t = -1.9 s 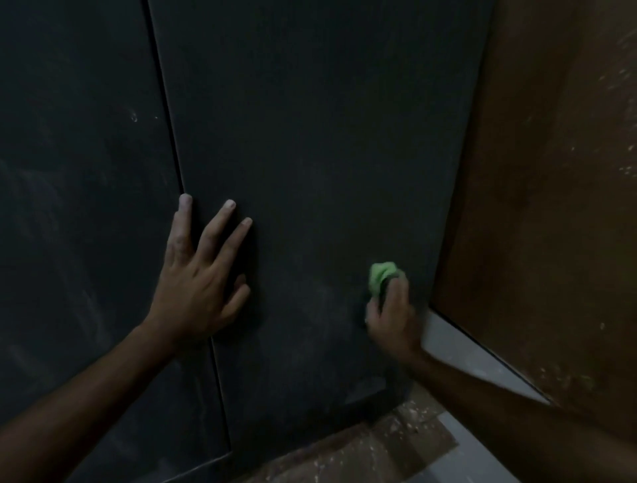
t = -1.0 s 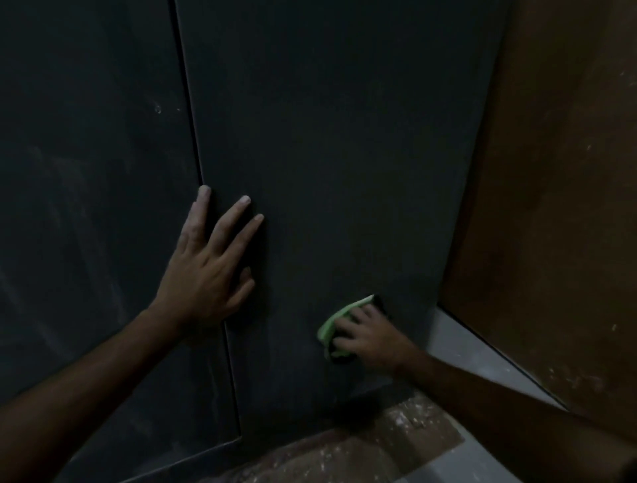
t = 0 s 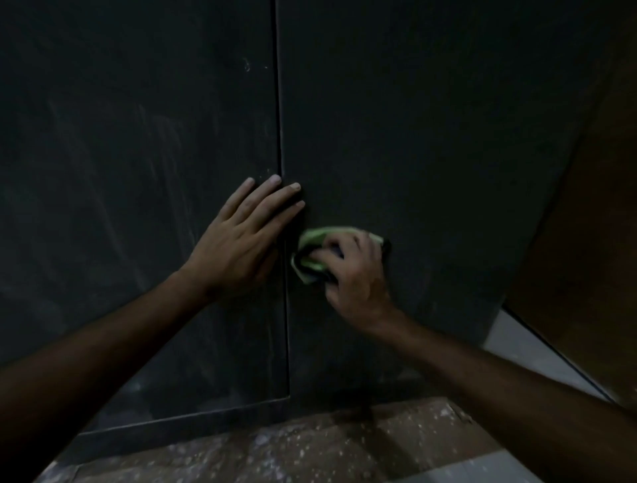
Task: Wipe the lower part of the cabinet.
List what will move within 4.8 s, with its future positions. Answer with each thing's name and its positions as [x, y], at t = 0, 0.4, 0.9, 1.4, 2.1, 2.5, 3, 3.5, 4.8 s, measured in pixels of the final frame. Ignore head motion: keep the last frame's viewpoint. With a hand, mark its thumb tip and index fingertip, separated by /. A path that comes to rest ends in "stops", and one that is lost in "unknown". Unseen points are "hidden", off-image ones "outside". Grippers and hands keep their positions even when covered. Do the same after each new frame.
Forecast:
green rag with black trim: [333, 250] [328, 270] [352, 287] [459, 250] [475, 233] [423, 296] [495, 228] [490, 307] [447, 370]
left hand: [281, 233]/[294, 195] [268, 241]/[286, 203] [302, 273]/[318, 235] [316, 284]/[333, 243] [316, 281]/[331, 237] [314, 281]/[328, 235] [323, 286]/[335, 241] [328, 302]/[343, 261] [322, 308]/[343, 270]
right hand: [331, 276]/[317, 257] [327, 287]/[310, 277] [347, 304]/[331, 294] [451, 275]/[468, 251] [475, 262]/[478, 239] [427, 323]/[411, 309] [483, 251]/[501, 236] [479, 298]/[479, 307] [442, 368]/[444, 368]

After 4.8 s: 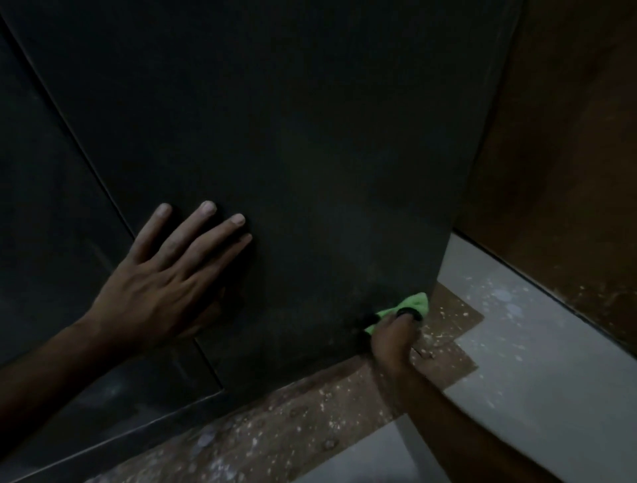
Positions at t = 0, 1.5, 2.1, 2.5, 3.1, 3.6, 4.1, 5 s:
green rag with black trim: [402, 313] [338, 327] [382, 327] [371, 346] [411, 328] [323, 294] [273, 340] [229, 350]
left hand: [223, 283]/[238, 226] [223, 282]/[237, 223] [225, 282]/[238, 225] [225, 283]/[238, 224] [227, 282]/[240, 226] [226, 279]/[239, 224] [222, 280]/[240, 225] [123, 317]/[122, 261]
right hand: [397, 312]/[399, 310] [323, 350]/[346, 319] [370, 339]/[386, 315] [368, 349]/[386, 331] [405, 333]/[420, 321] [307, 330]/[316, 303] [273, 371]/[261, 336] [242, 375]/[234, 344]

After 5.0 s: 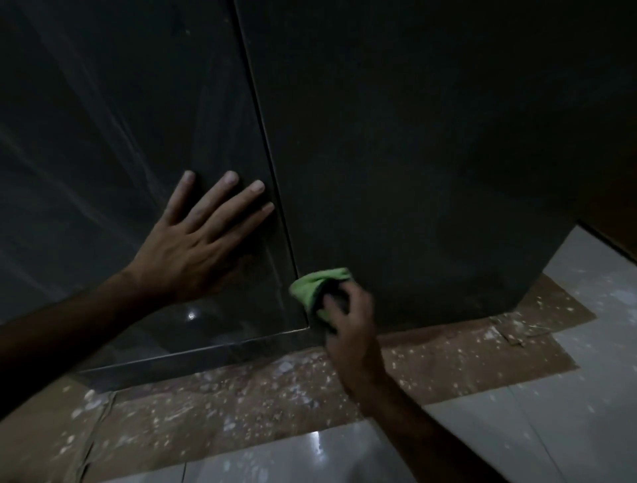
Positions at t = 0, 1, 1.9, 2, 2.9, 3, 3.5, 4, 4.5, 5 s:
green rag with black trim: [321, 293] [329, 330] [249, 86] outside [222, 219] [201, 148] [188, 146] [163, 181] [143, 199] [196, 268]
left hand: [248, 243]/[256, 192] [240, 251]/[252, 207] [159, 177]/[132, 111] [142, 155]/[103, 82] [94, 157]/[71, 98] [90, 148]/[62, 87] [52, 99]/outside [1, 97]/outside [14, 132]/outside [27, 154]/outside
right hand: [331, 317]/[326, 289] [321, 344]/[337, 316] [268, 117]/[238, 91] outside [224, 231]/[205, 221] [211, 160]/[197, 152] [191, 160]/[168, 153] [167, 197]/[150, 194] [156, 218]/[134, 211] [203, 285]/[195, 279]

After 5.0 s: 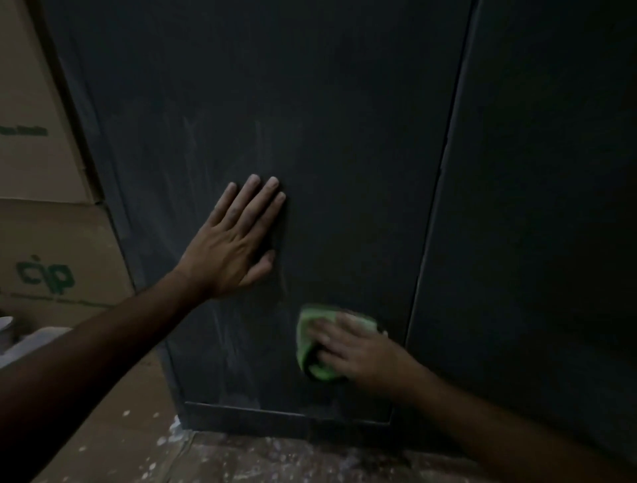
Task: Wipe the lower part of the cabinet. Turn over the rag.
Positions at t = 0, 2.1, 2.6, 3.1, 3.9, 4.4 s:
green rag with black trim: [329, 341] hidden [388, 444] [332, 423] [307, 365] [305, 299]
left hand: [274, 246]/[275, 189] [281, 304]/[286, 259] [282, 303]/[287, 259] [280, 305]/[288, 261] [258, 292]/[270, 251] [276, 316]/[290, 261]

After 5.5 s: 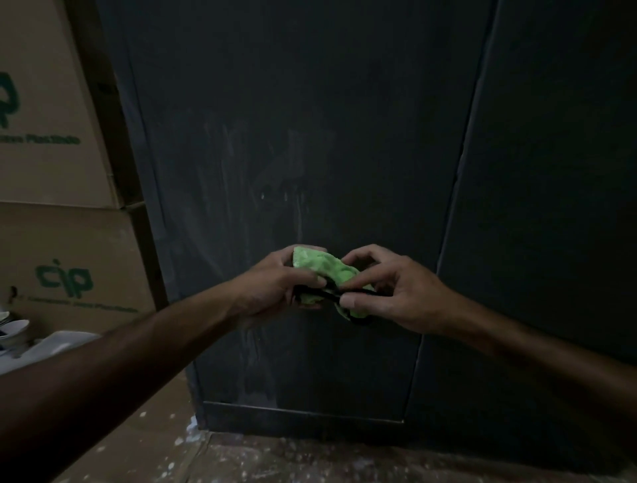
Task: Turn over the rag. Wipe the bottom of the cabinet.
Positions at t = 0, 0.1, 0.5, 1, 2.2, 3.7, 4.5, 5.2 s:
green rag with black trim: [328, 276] [327, 273] [333, 256] [356, 137] [297, 337] [348, 433] [299, 426] [265, 355]
left hand: [326, 285]/[331, 256] [316, 288]/[329, 254] [319, 277]/[333, 240] [272, 198]/[259, 168] [246, 250]/[237, 205] [252, 276]/[243, 233] [252, 276]/[243, 234] [229, 267]/[225, 228]
right hand: [344, 299]/[339, 293] [351, 274]/[346, 288] [339, 274]/[354, 250] [368, 147]/[375, 108] [314, 347]/[301, 342] [378, 461]/[365, 443] [319, 444]/[320, 439] [277, 368]/[261, 357]

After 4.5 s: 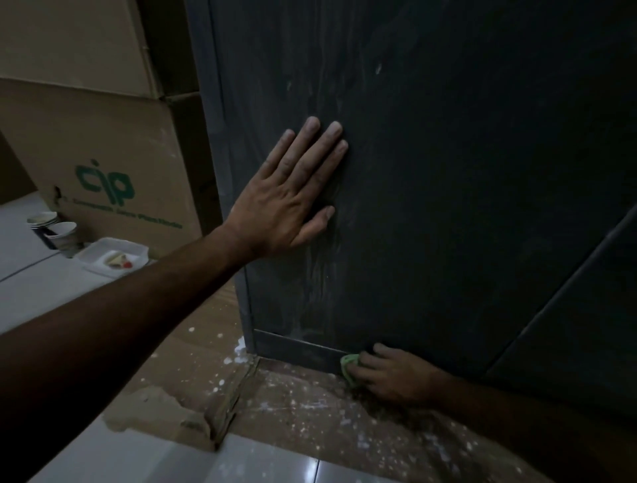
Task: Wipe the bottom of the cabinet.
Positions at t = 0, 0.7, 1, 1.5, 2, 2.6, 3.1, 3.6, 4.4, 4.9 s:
green rag with black trim: [353, 368] [332, 296] [361, 184] [466, 7] [409, 33] [327, 173] outside [296, 77] outside outside
left hand: [332, 199]/[328, 136] [304, 183]/[306, 125] [302, 179]/[300, 118] [304, 182]/[300, 116] [281, 162]/[243, 88] [274, 182]/[244, 103] [255, 181]/[239, 108] [336, 96]/[286, 63] outside outside
right hand: [375, 390]/[375, 385] [346, 312]/[326, 297] [377, 196]/[354, 172] [476, 34]/outside [431, 63]/[406, 5] [359, 185]/[326, 174] [365, 23]/outside [320, 161]/[316, 57] [410, 173]/[394, 138] [414, 180]/[400, 143]

